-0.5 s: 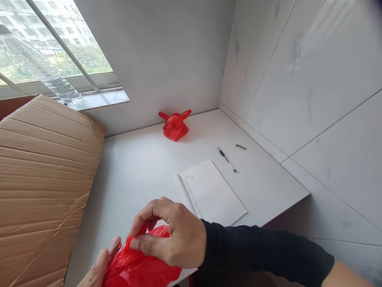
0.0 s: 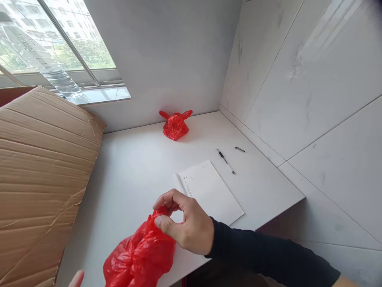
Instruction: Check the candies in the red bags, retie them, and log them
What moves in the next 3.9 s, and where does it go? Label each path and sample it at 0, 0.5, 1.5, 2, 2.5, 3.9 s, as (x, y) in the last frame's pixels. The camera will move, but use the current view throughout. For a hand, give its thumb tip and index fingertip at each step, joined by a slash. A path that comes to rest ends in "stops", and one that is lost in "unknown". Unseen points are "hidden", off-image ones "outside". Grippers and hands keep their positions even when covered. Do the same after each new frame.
red plastic candy bag, loosely tied: (141, 257) (137, 200) (133, 133) stops
round red plastic candy bag: (175, 126) (175, 126) (175, 126) (175, 126) (175, 126) (114, 194)
black and clear pen: (226, 161) (217, 163) (203, 167) (207, 167) (205, 153) (206, 157)
right hand: (158, 224)/(154, 213) (216, 159)/(213, 155) (199, 173)/(194, 168) (201, 176)/(197, 177) (207, 157)/(205, 151) (148, 197)/(133, 185)

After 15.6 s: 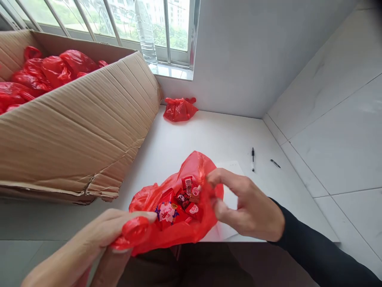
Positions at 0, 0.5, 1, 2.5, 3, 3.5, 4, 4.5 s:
round red plastic candy bag: (176, 206) hidden hidden (188, 193) (180, 183) (203, 129) (210, 117) (210, 103)
right hand: (214, 196)/(210, 196) (237, 152)/(240, 147) (202, 158)/(182, 141) (212, 159)/(210, 164) (243, 144)/(234, 145) (264, 159)/(257, 160) (256, 160)/(248, 163) (248, 161)/(241, 164)

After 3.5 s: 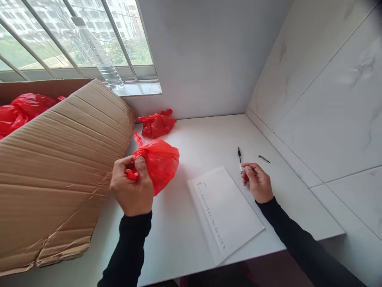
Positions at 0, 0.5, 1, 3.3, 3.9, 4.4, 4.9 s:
round red plastic candy bag: (158, 164) (180, 137) (180, 121) (182, 124) stops
black and clear pen: (240, 159) (240, 159) (240, 159) (180, 205) (183, 210) (184, 212) (183, 215)
small black pen cap: (264, 159) (264, 159) (264, 159) hidden (217, 204) (216, 207) (214, 213)
left hand: (143, 162)/(139, 159) (185, 150)/(180, 139) (188, 135)/(184, 127) (183, 201)/(187, 200) (183, 207)/(187, 205) (188, 207)/(191, 206) (179, 208)/(190, 211)
right hand: (245, 166)/(241, 167) (239, 167)/(234, 170) (232, 170)/(227, 173) (231, 186)/(219, 195) (223, 200)/(214, 201) (219, 202)/(213, 205) (217, 208)/(214, 220)

